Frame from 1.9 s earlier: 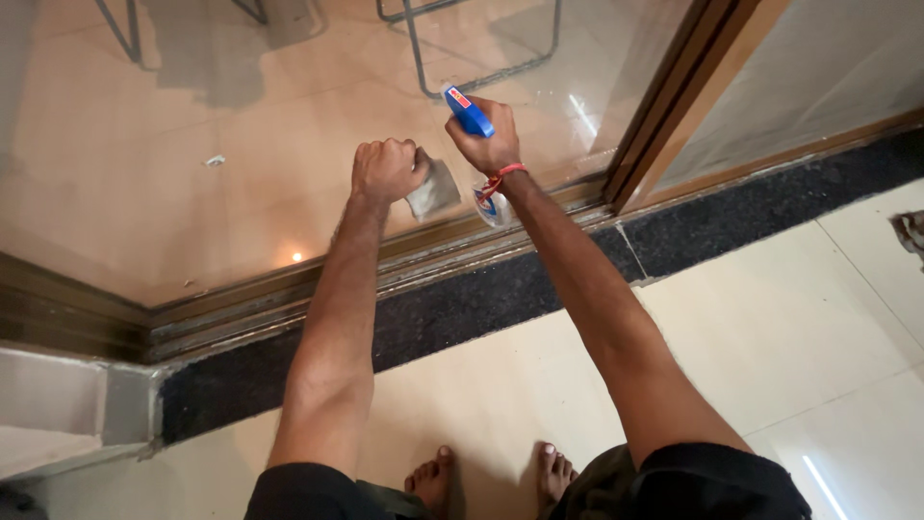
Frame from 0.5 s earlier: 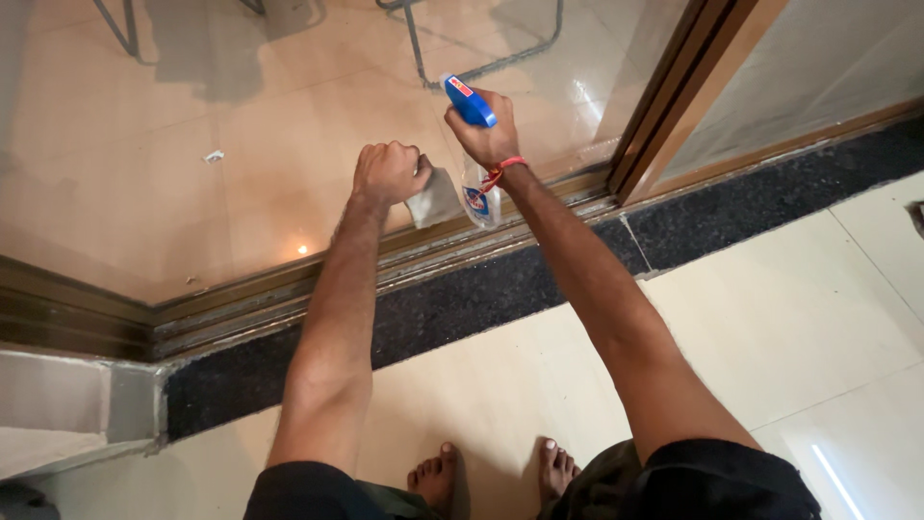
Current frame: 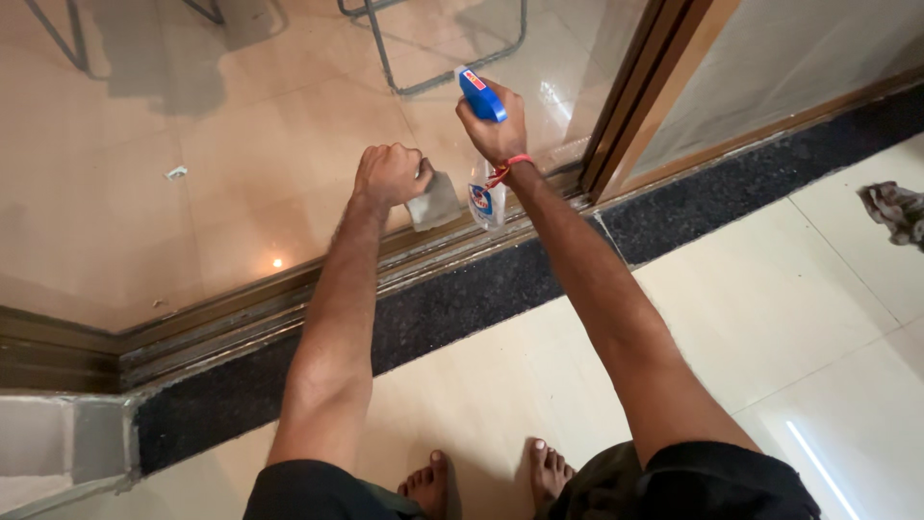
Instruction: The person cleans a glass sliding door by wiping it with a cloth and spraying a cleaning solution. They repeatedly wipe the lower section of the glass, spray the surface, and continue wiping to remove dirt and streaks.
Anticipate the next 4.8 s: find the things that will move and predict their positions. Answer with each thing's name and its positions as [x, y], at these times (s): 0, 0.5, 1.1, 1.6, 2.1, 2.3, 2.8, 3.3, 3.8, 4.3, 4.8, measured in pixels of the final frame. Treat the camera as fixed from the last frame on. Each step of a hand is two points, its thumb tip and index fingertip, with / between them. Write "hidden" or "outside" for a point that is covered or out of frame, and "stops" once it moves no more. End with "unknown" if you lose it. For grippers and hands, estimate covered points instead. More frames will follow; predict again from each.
clear spray bottle with blue trigger: [485, 186] [516, 187] [546, 190] [560, 191] [574, 191] [578, 191] [580, 195] [577, 194] [565, 195] stops
white wiping cloth: [432, 198] [454, 195] [472, 192] [493, 185] [486, 190] [486, 190] [490, 190] [486, 191] [479, 195] stops
left hand: [425, 164]/[412, 168] [450, 162]/[437, 166] [467, 158]/[455, 161] [489, 148]/[477, 154] [482, 153]/[468, 160] [481, 154]/[468, 161] [487, 154]/[474, 161] [484, 158]/[472, 163] [475, 160]/[462, 165] stops
right hand: [463, 98]/[469, 99] [501, 96]/[508, 96] [546, 97]/[552, 96] [568, 101]/[577, 94] [586, 100]/[595, 95] [592, 101]/[600, 95] [593, 103]/[603, 98] [579, 102]/[593, 90] [562, 101]/[575, 91] [559, 104]/[569, 99] [555, 107]/[563, 103]

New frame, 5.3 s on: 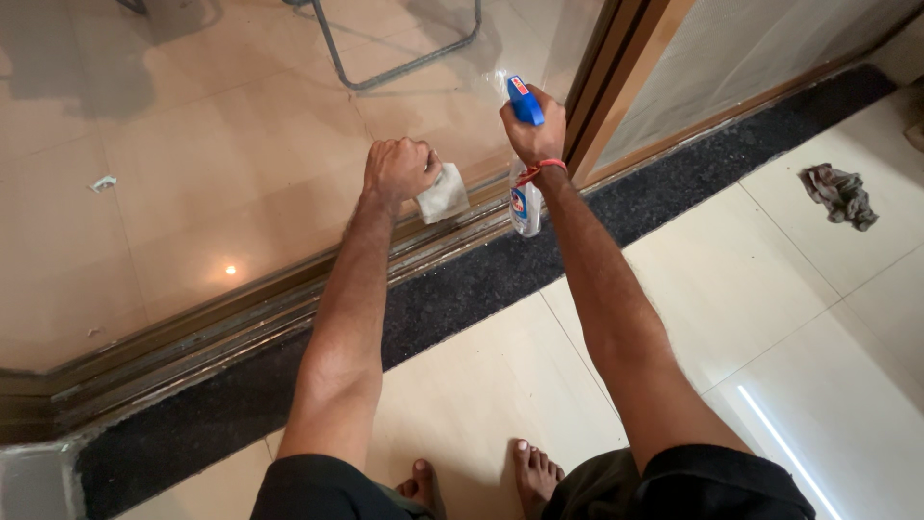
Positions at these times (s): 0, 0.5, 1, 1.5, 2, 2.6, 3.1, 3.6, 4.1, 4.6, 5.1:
clear spray bottle with blue trigger: [523, 194] [514, 192] [501, 188] [494, 188] [492, 189] [481, 192] [474, 194] [458, 195] [446, 193] [442, 193] [435, 198]
white wiping cloth: [440, 192] [439, 191] [435, 191] [432, 192] [425, 192] [421, 193] [411, 195] [400, 197] [393, 198] [385, 200] [383, 201]
left hand: [434, 155]/[421, 163] [430, 155]/[419, 162] [426, 153]/[413, 160] [422, 154]/[409, 162] [417, 155]/[403, 162] [413, 156]/[399, 161] [400, 157]/[386, 164] [388, 162]/[375, 167] [380, 162]/[367, 169] [373, 163]/[360, 171] [369, 164]/[356, 172]
right hand: [509, 103]/[515, 98] [497, 101]/[504, 95] [484, 96]/[491, 97] [476, 95]/[485, 85] [473, 98]/[481, 96] [460, 101]/[466, 96] [450, 101]/[458, 100] [436, 100]/[448, 100] [424, 95]/[436, 94] [422, 98]/[432, 96] [408, 99]/[419, 96]

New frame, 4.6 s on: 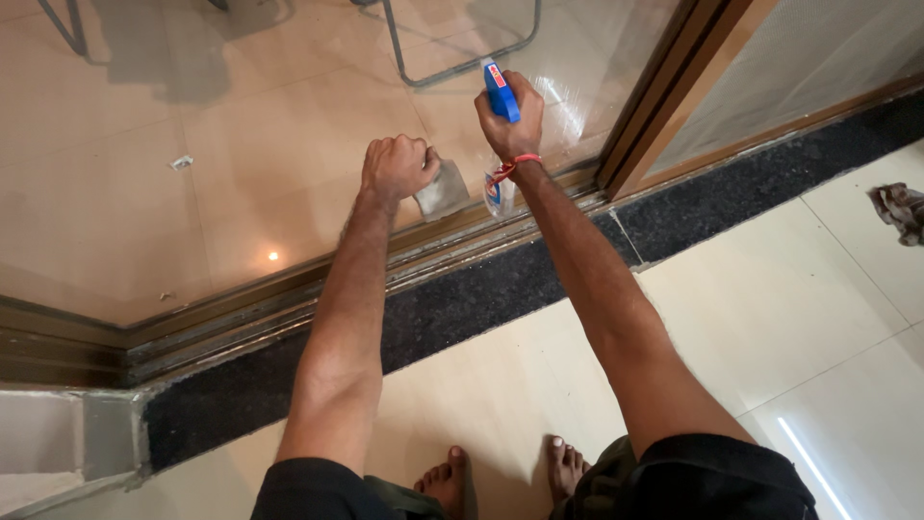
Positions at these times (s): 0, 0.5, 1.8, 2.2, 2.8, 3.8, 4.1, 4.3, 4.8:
clear spray bottle with blue trigger: [497, 185] [490, 189] [476, 195] [475, 194] [458, 126] [516, 186] [529, 187] [533, 189] [544, 187]
white wiping cloth: [440, 189] [438, 189] [408, 188] [393, 191] [411, 188] [437, 187] [440, 186] [443, 187] [457, 185]
left hand: [432, 153]/[419, 159] [429, 153]/[416, 161] [393, 153]/[379, 159] [379, 154]/[365, 162] [398, 150]/[383, 157] [427, 149]/[412, 155] [430, 149]/[416, 157] [432, 150]/[418, 158] [448, 147]/[434, 154]
right hand: [486, 91]/[496, 90] [473, 91]/[484, 88] [434, 103]/[447, 102] [429, 106]/[440, 103] [441, 109]/[453, 107] [480, 92]/[493, 91] [501, 91]/[514, 89] [506, 92]/[521, 92] [526, 88]/[540, 90]

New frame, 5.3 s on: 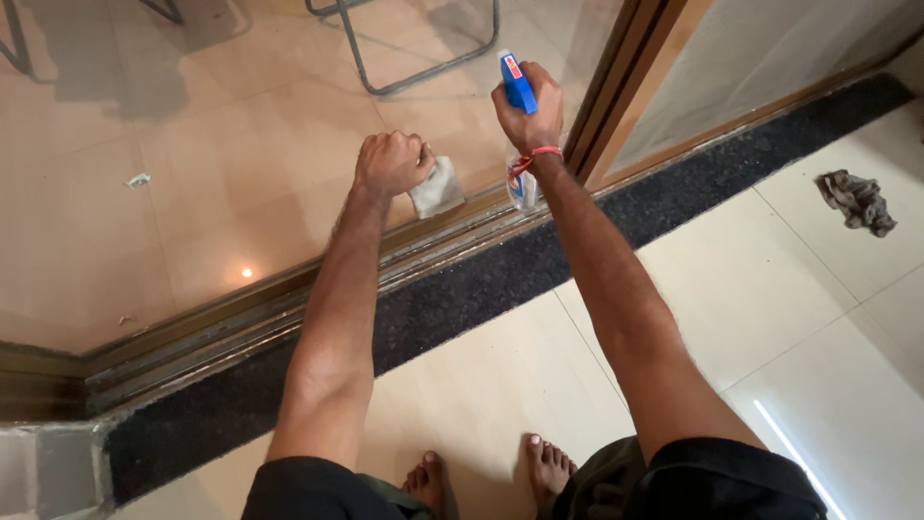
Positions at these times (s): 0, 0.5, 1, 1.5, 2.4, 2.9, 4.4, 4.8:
clear spray bottle with blue trigger: [520, 181] [523, 183] [539, 188] [559, 187] [562, 201] [528, 194] [527, 190] [530, 219]
white wiping cloth: [436, 186] [445, 185] [458, 188] [467, 191] [481, 198] [491, 203] stops
left hand: [426, 148]/[413, 154] [435, 150]/[422, 153] [451, 150]/[438, 155] [460, 154]/[450, 160] [478, 161]/[464, 166] [491, 169]/[478, 172] [488, 199]/[495, 183] [488, 195]/[492, 175]
right hand: [502, 85]/[515, 81] [510, 86]/[520, 78] [541, 85]/[551, 82] [575, 86]/[581, 93] [603, 106]/[618, 103] [606, 131]/[623, 135] [575, 194]/[620, 163] [580, 198]/[624, 167]

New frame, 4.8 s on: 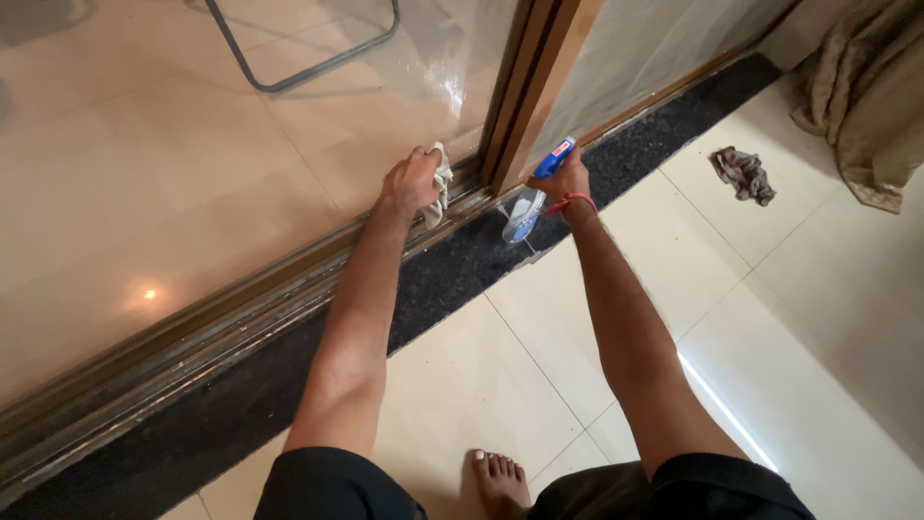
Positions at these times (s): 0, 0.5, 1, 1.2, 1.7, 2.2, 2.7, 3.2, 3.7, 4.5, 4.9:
clear spray bottle with blue trigger: [530, 204] [535, 223] [531, 233] [536, 238] [563, 218] stops
white wiping cloth: [437, 185] [437, 189] [446, 190] [445, 189] [446, 182] [452, 164] [461, 146] [465, 117] [468, 121] [482, 127] [469, 112]
left hand: [433, 183]/[435, 162] [437, 187]/[437, 168] [441, 190]/[442, 172] [439, 190]/[443, 175] [440, 183]/[443, 165] [441, 165]/[440, 131] [453, 139]/[439, 102] [456, 165]/[444, 93] [439, 96]/[444, 92] [449, 97]/[449, 101] [432, 93]/[429, 88]
right hand: [524, 180]/[562, 148] [528, 185]/[567, 151] [534, 198]/[564, 162] [539, 191]/[566, 159] [590, 179]/[626, 152] [534, 108]/[534, 103] [459, 122]/[463, 126] [479, 81]/[478, 85] [499, 90]/[491, 78] [483, 114]/[492, 69] [479, 98]/[489, 91]

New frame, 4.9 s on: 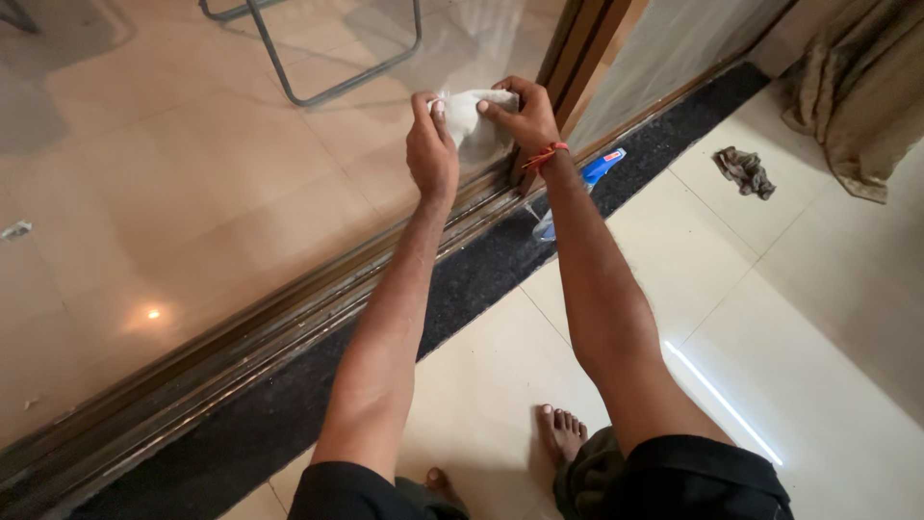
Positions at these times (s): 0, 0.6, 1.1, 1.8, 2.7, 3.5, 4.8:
white wiping cloth: [472, 120] [468, 90] [456, 84] [445, 114] [472, 89] [467, 52] [424, 30]
left hand: [439, 103]/[435, 98] [451, 110]/[447, 83] [437, 107]/[435, 75] [452, 92]/[430, 73] [442, 107]/[441, 106] [422, 88]/[433, 50] [425, 75]/[421, 26]
right hand: [481, 107]/[489, 100] [480, 70]/[510, 69] [473, 78]/[478, 65] [454, 130]/[445, 102] [511, 63]/[500, 57] [506, 20]/[506, 11] [432, 47]/outside

